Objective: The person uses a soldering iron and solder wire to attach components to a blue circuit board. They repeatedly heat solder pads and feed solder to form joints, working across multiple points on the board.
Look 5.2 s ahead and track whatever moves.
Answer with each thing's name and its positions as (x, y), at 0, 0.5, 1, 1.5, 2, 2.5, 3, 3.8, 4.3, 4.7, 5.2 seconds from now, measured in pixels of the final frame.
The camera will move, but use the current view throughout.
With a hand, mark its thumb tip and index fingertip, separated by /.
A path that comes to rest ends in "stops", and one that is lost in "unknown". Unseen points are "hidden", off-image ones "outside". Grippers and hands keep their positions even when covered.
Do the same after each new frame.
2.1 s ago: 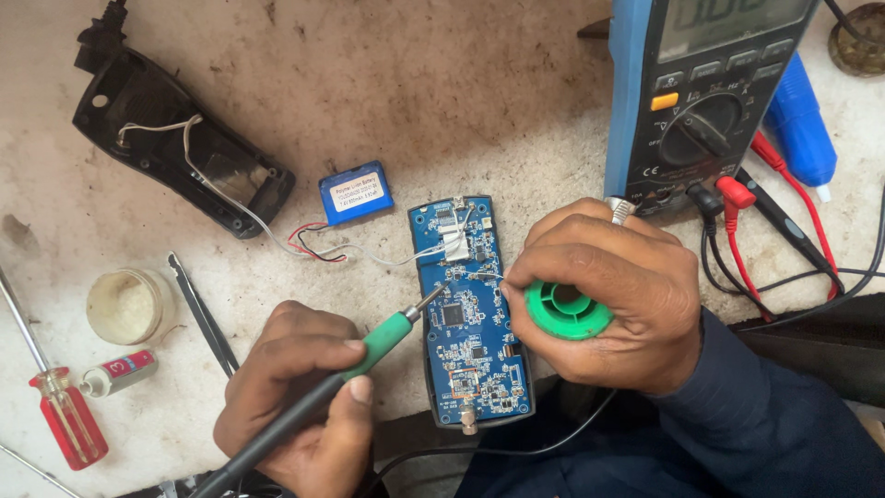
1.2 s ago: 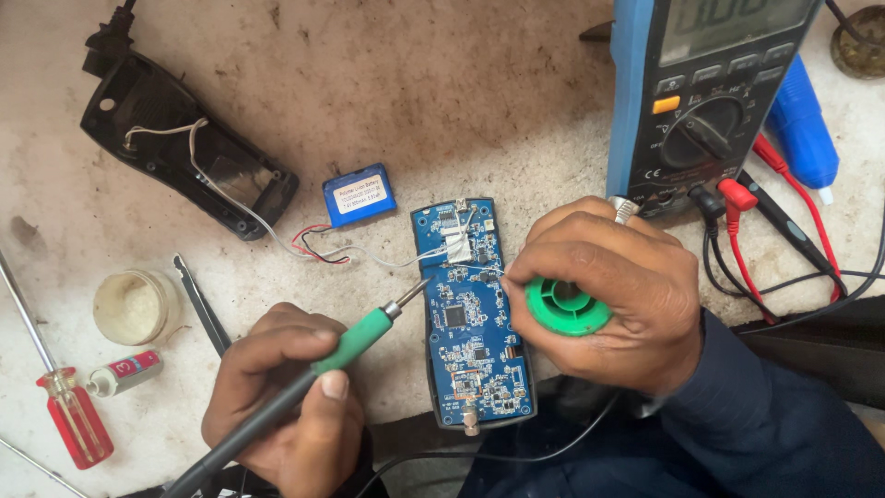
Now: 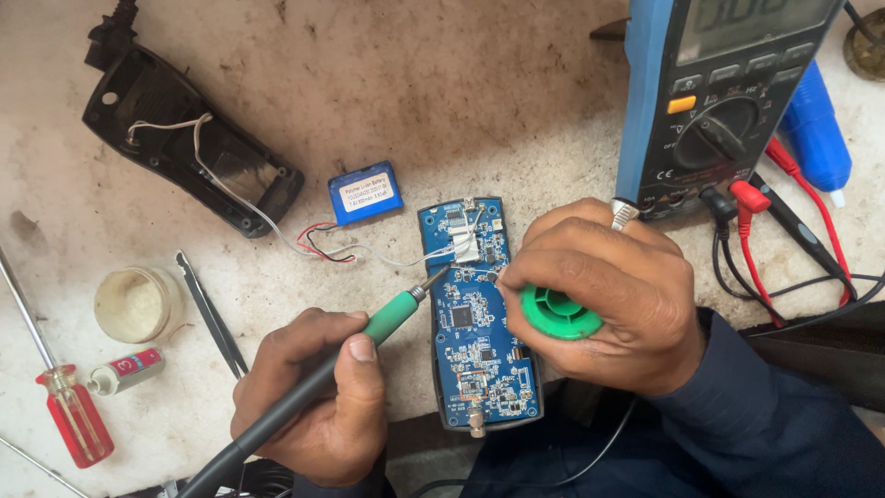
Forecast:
soldering iron with green grip: (336, 364) (334, 367) (334, 371) (340, 369) (345, 367) (346, 367) (348, 367) (352, 369) (350, 370) stops
green solder wire spool: (561, 308) (555, 321) (575, 324) (554, 325) (549, 322) (546, 322) (556, 324) (561, 325) (563, 325) (573, 328) (619, 318)
left hand: (360, 331)/(342, 317) (358, 336)/(339, 322) (361, 336)/(346, 319) (370, 333)/(354, 315) (376, 329)/(359, 316) (377, 332)/(360, 315) (376, 333)/(361, 317) (378, 336)/(364, 317) (380, 338)/(363, 319) (381, 338)/(364, 318) (363, 360)/(349, 336)
right hand: (500, 293)/(511, 276) (503, 292)/(507, 278) (505, 304)/(526, 287) (494, 311)/(508, 300) (492, 309)/(502, 294) (491, 309)/(500, 294) (495, 307)/(508, 295) (497, 309)/(511, 294) (499, 310)/(513, 294) (510, 307)/(525, 290) (543, 304)/(563, 283)

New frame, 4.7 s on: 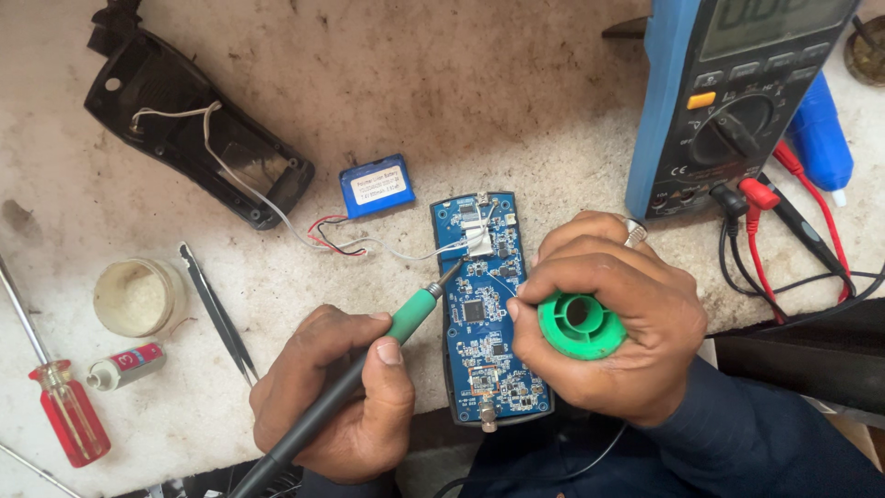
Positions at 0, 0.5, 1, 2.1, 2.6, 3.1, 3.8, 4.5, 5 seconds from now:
soldering iron with green grip: (359, 365) (359, 372) (389, 365) (397, 362) (396, 361) (398, 361) (396, 361) (382, 385) (383, 359)
green solder wire spool: (581, 324) (627, 313) (594, 303) (578, 300) (584, 305) (584, 306) (584, 308) (596, 309) (596, 291)
left hand: (388, 334)/(371, 313) (369, 355)/(355, 332) (407, 339)/(387, 323) (421, 336)/(395, 321) (421, 337)/(395, 322) (418, 335)/(395, 322) (416, 334)/(395, 322) (397, 370)/(374, 348) (492, 399)/(417, 335)
right hand: (517, 303)/(534, 286) (551, 300)/(573, 279) (526, 298)/(543, 279) (512, 291)/(531, 270) (517, 294)/(535, 276) (517, 296)/(534, 279) (516, 296)/(533, 279) (528, 299)/(546, 278) (524, 282)/(547, 263)

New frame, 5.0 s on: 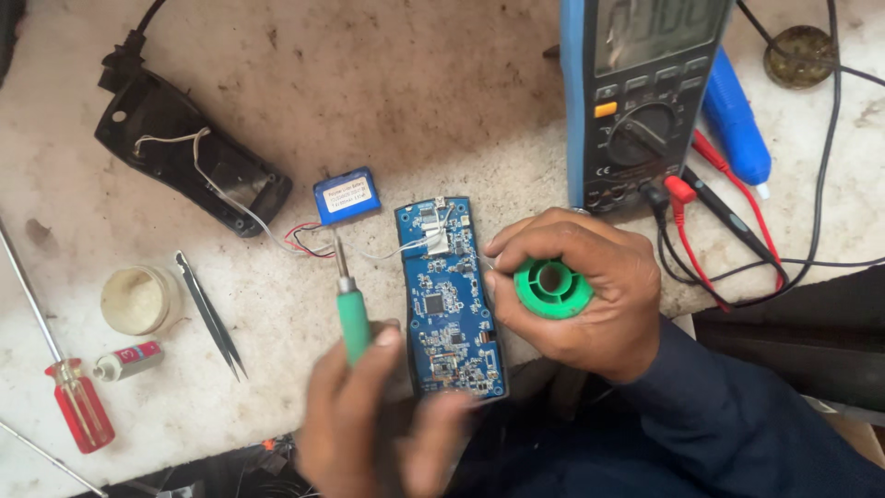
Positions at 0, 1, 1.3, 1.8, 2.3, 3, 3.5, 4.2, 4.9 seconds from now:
soldering iron with green grip: (358, 353) (290, 379) (351, 396) (357, 392) (358, 388) (359, 386) (360, 384) (339, 376) (355, 374)
green solder wire spool: (553, 286) (573, 299) (568, 298) (563, 292) (554, 295) (542, 293) (553, 292) (569, 290) (564, 299)
blue circuit board in black case: (449, 300) (392, 282) stops
left hand: (460, 389)/(389, 330) (336, 396)/(296, 333) (362, 403)/(340, 364) (379, 389)/(359, 355) (384, 382)/(363, 350) (383, 382)/(362, 348) (384, 382)/(362, 350) (369, 375)/(346, 342) (380, 369)/(362, 336)
right hand: (490, 281)/(506, 262) (505, 299)/(520, 276) (513, 306)/(519, 282) (505, 302)/(510, 278) (496, 312)/(503, 288) (488, 307)/(496, 284) (496, 308)/(501, 281) (510, 300)/(517, 275) (501, 304)/(512, 280)

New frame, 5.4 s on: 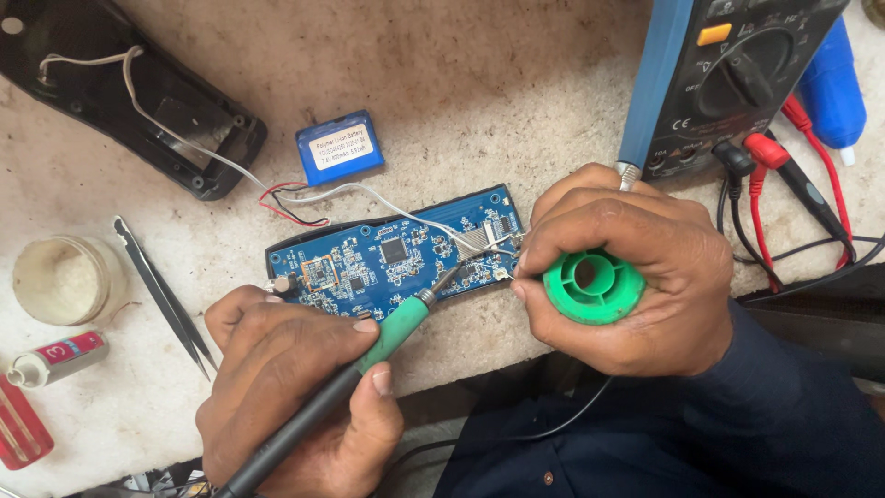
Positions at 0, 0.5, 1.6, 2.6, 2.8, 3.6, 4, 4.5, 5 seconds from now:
green solder wire spool: (593, 285) (595, 284) (595, 299) (583, 205) (582, 207) (576, 200) (567, 202) (651, 238) (638, 252)
left hand: (389, 358)/(362, 327) (375, 363)/(348, 331) (397, 342)/(364, 308) (408, 346)/(376, 309) (408, 343)/(376, 309) (410, 341)/(377, 307) (409, 342)/(377, 307) (408, 343)/(376, 308) (396, 341)/(368, 311)
right hand: (519, 291)/(533, 265) (521, 290)/(535, 264) (518, 277)/(534, 249) (525, 240)/(521, 199) (524, 240)/(523, 202) (521, 242)/(517, 200) (512, 240)/(512, 203) (563, 243)/(574, 203) (548, 242)/(580, 211)

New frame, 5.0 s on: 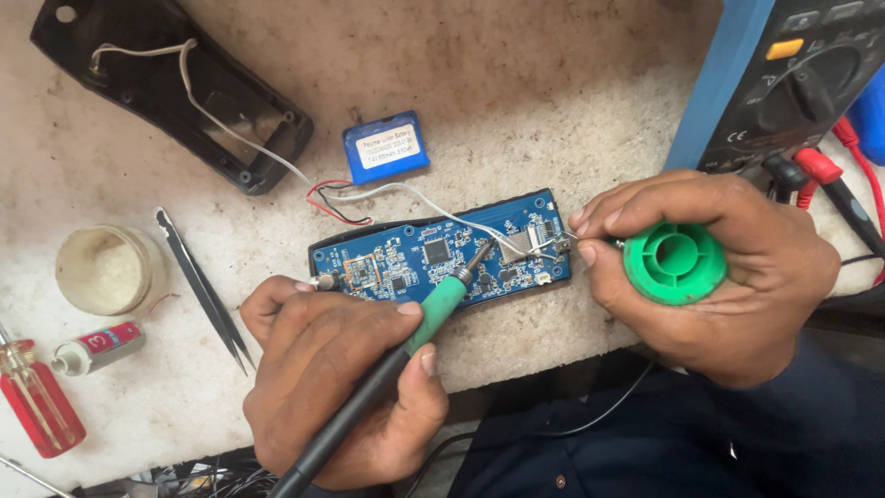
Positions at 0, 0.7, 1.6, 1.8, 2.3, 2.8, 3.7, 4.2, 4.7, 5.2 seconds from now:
soldering iron with green grip: (396, 360) (371, 389) (386, 392) (332, 374) (311, 273) (321, 251) stops
green solder wire spool: (675, 261) (670, 267) (645, 278) (638, 285) (624, 269) (616, 275) (619, 280) (618, 281) (618, 284) (608, 290)
left hand: (429, 342)/(404, 310) (396, 385)/(362, 354) (392, 383)/(368, 347) (363, 363)/(359, 336) (350, 250)/(366, 248) (368, 223)/(386, 233) (376, 228)/(388, 237) (376, 233)/(389, 238) stops
right hand: (581, 248)/(617, 219) (580, 253)/(615, 224) (559, 274)/(581, 253) (558, 283)/(575, 262) (550, 285)/(562, 254) (551, 292)/(561, 263) (549, 290)/(558, 264) (551, 288)/(560, 264) (550, 288)/(561, 268) (546, 299)/(557, 274)

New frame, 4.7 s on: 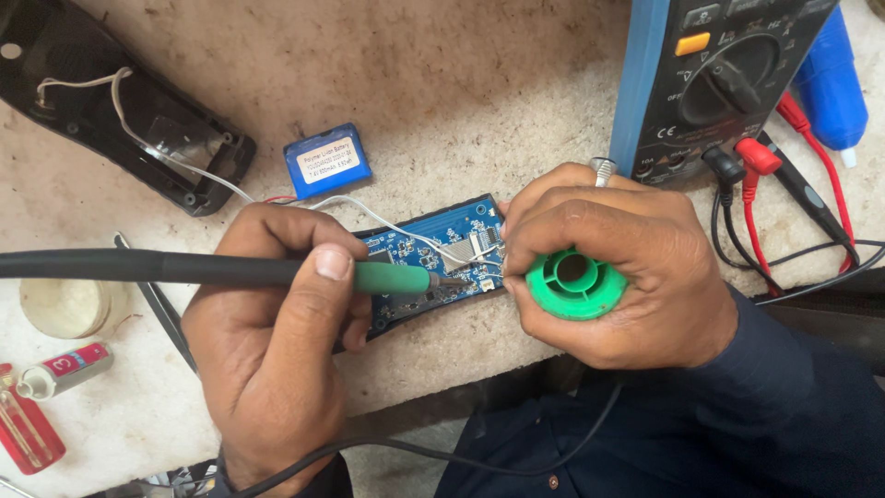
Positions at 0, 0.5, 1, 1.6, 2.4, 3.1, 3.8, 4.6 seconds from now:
soldering iron with green grip: (274, 271) (276, 271) (318, 413) (391, 400) (395, 391) stops
green solder wire spool: (575, 284) (568, 289) (590, 290) (615, 309) (583, 299) (583, 305) (574, 337) (558, 336)
left hand: (327, 249)/(345, 251) (332, 249)/(348, 252) (322, 398)/(288, 372) (408, 394)/(379, 375) (414, 382)/(384, 358) stops
right hand: (511, 289)/(515, 270) (510, 300)/(514, 276) (510, 288)/(529, 266) (545, 308)/(558, 283) (515, 292)/(530, 276) (515, 288)/(531, 274) (513, 296)/(530, 285) (506, 297)/(516, 293)

